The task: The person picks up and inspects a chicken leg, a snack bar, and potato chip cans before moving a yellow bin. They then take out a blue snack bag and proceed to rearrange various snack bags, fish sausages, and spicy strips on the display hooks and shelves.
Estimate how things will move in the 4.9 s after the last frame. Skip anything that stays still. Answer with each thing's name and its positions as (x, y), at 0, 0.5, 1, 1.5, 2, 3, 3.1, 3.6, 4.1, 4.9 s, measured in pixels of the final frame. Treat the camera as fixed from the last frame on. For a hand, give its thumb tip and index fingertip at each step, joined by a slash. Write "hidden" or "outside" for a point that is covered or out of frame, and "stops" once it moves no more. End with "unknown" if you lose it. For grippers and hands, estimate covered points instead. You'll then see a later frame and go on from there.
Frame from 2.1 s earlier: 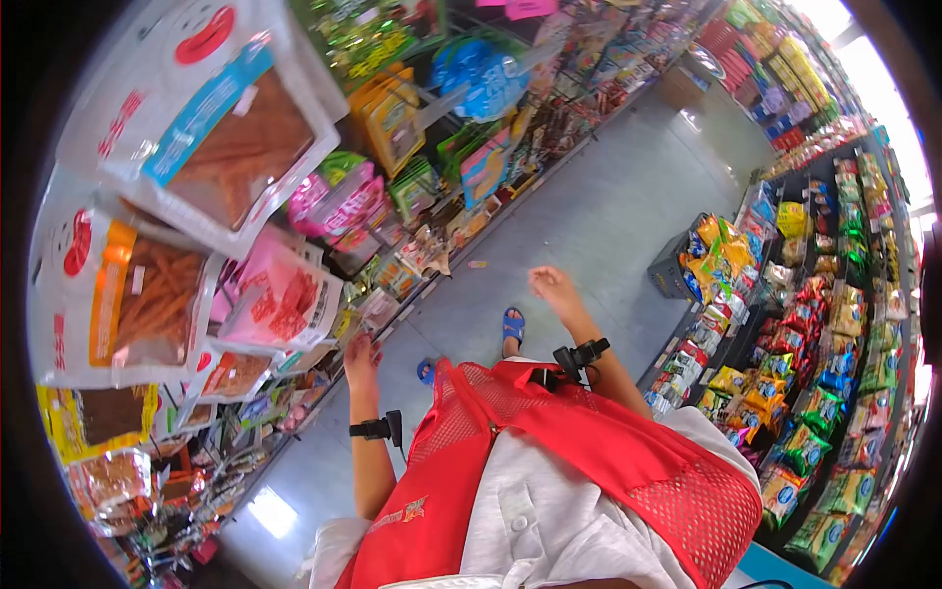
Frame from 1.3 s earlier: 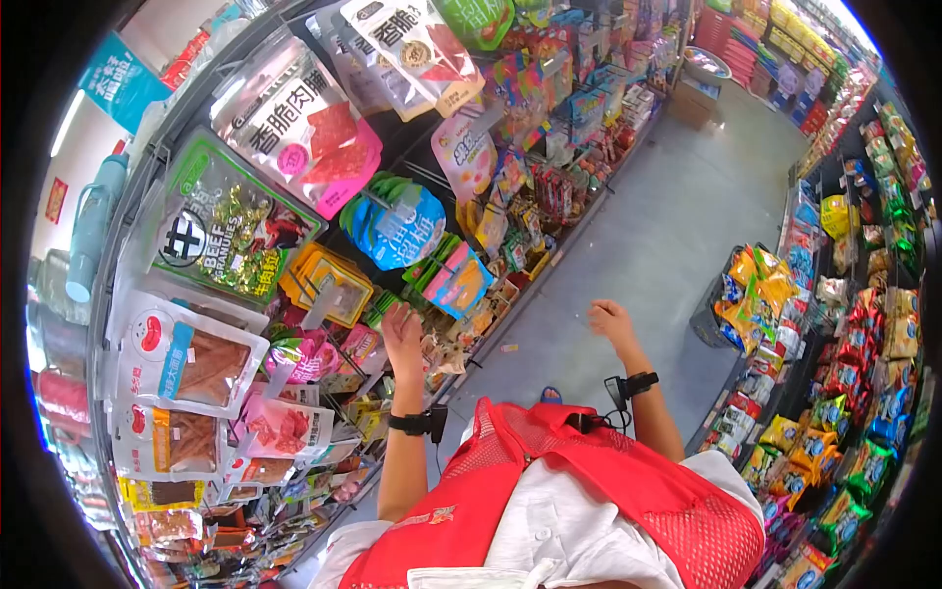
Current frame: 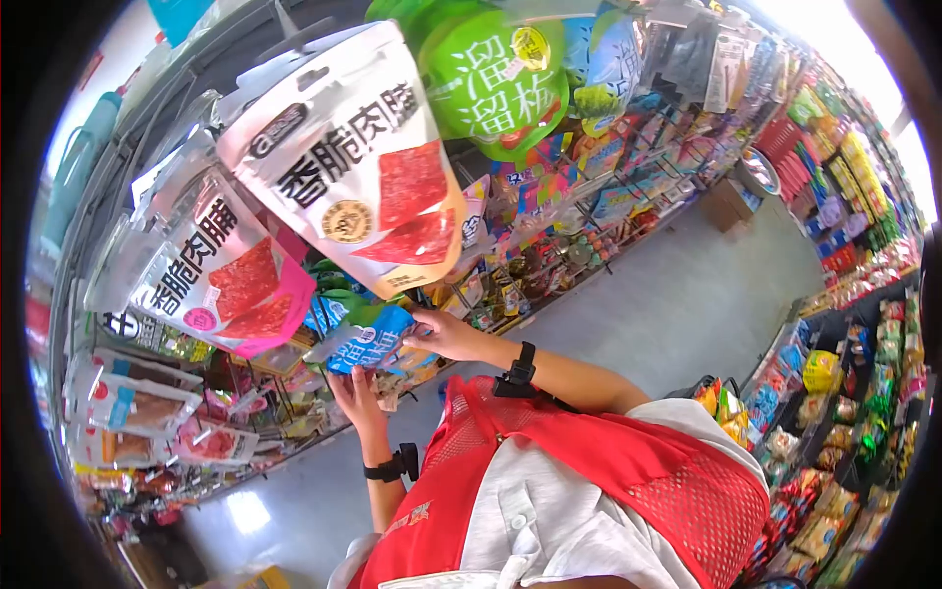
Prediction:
blue plum snack bag: (367, 337) (425, 348) (387, 357) (356, 357) (339, 349) (342, 324) (343, 319) (353, 311) (401, 296) (401, 296)
left hand: (354, 369)/(338, 357) (378, 369)/(370, 362) (357, 367)/(349, 366) (345, 361)/(336, 360) (336, 348)/(326, 341) (321, 317)/(312, 305) (318, 310)/(306, 300) (318, 319)/(302, 316) (408, 327)/(387, 334) (475, 219)/(454, 205)
right hand: (408, 342)/(402, 328) (445, 353)/(436, 337) (407, 341)/(407, 340) (385, 342)/(385, 339) (378, 334)/(379, 331) (367, 315)/(374, 306) (365, 310)/(372, 300) (396, 309)/(400, 290) (475, 298)/(471, 280) (561, 290)/(551, 283)

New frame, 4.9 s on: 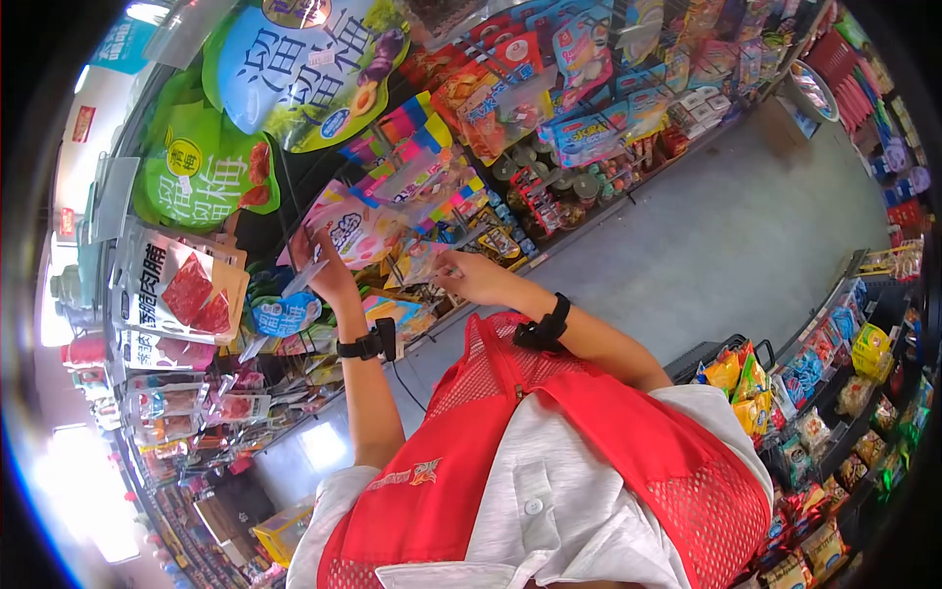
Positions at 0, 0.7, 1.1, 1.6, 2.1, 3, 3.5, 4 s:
left hand: (324, 233)/(303, 225) (409, 238)/(390, 215) (403, 247)/(385, 224) (427, 242)/(418, 220) (475, 189)/(465, 168) (502, 110)/(470, 82) (533, 133)/(512, 102) (566, 100)/(548, 77)
right hand: (437, 281)/(437, 268) (417, 221)/(413, 176) (404, 203)/(389, 159) (428, 206)/(421, 167) (495, 143)/(500, 99) (506, 99)/(496, 53) (525, 91)/(516, 60) (609, 66)/(606, 53)

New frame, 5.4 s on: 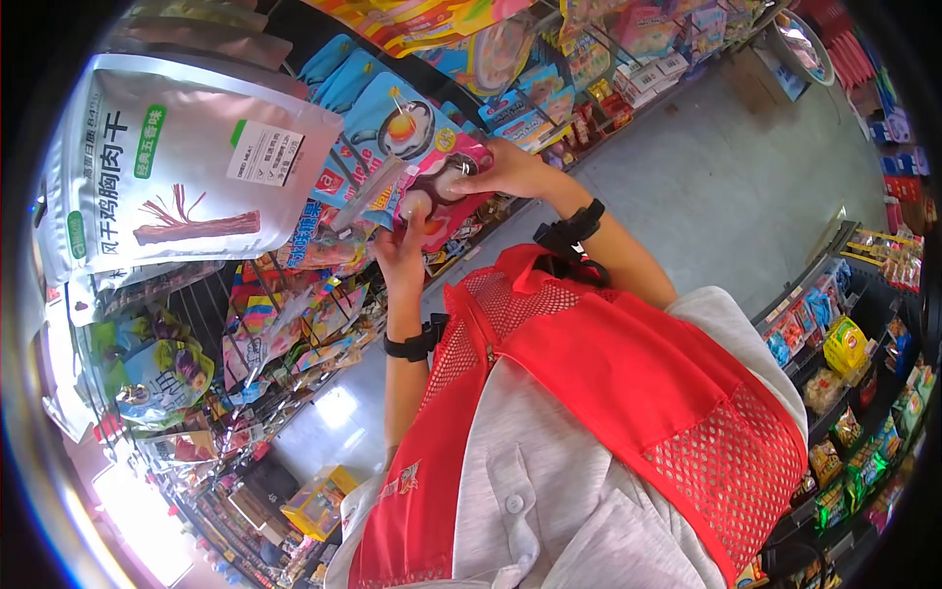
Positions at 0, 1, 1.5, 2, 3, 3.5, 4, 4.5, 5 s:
pink candy bag: (443, 191) (415, 148) (415, 148) (415, 148) hidden hidden hidden hidden hidden
left hand: (417, 211)/(413, 202) (418, 270)/(415, 256) (457, 293)/(458, 282) (486, 228)/(483, 213) (548, 5)/outside (630, 41)/outside (646, 48)/(610, 14) (693, 80)/(659, 53) (720, 19)/outside
right hand: (458, 194)/(448, 166) (495, 185)/(494, 170) (545, 223)/(546, 205) (561, 173)/(551, 154) (671, 22)/(656, 13) outside (689, 9)/outside (733, 39)/(726, 9) outside

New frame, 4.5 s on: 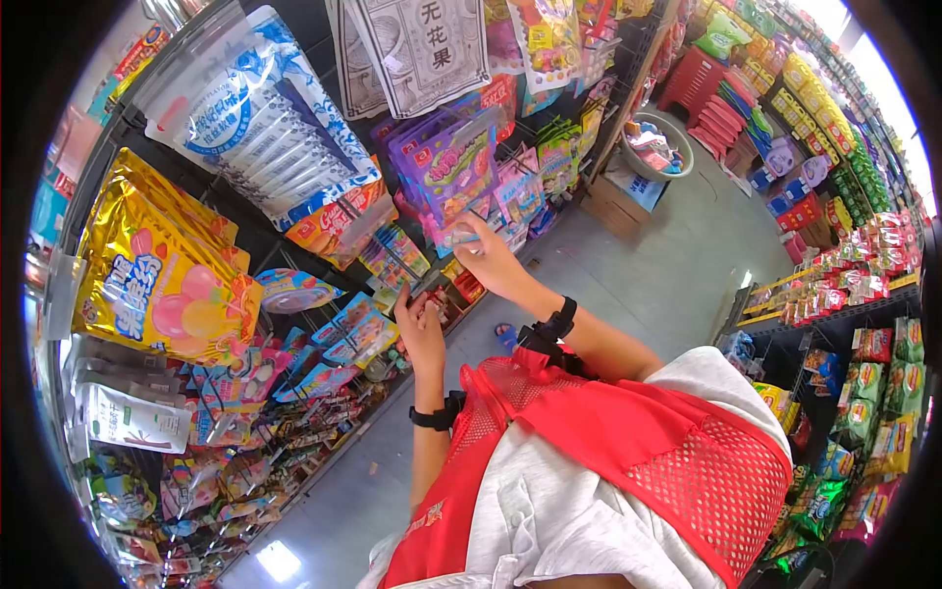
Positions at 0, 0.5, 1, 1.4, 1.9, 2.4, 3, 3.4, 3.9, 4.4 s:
purple gummy candy bag: (455, 166) (442, 164) (434, 177) (434, 181) (456, 168) stops
left hand: (431, 304)/(406, 286) (465, 223)/(450, 205) (483, 190)/(463, 173) (441, 211)/(402, 204) (483, 239)/(481, 234) (491, 236)/(489, 230) (520, 147)/(498, 142) (477, 156)/(459, 148) (522, 161)/(505, 155) (515, 176)/(508, 170)
right hand: (457, 254)/(459, 217) (490, 184)/(495, 155) (498, 157)/(488, 140) (492, 183)/(481, 174) (510, 209)/(502, 177) (525, 213)/(512, 187) (567, 126)/(556, 116) (542, 117)/(526, 107) (518, 117)/(524, 111) (508, 125)/(496, 122)

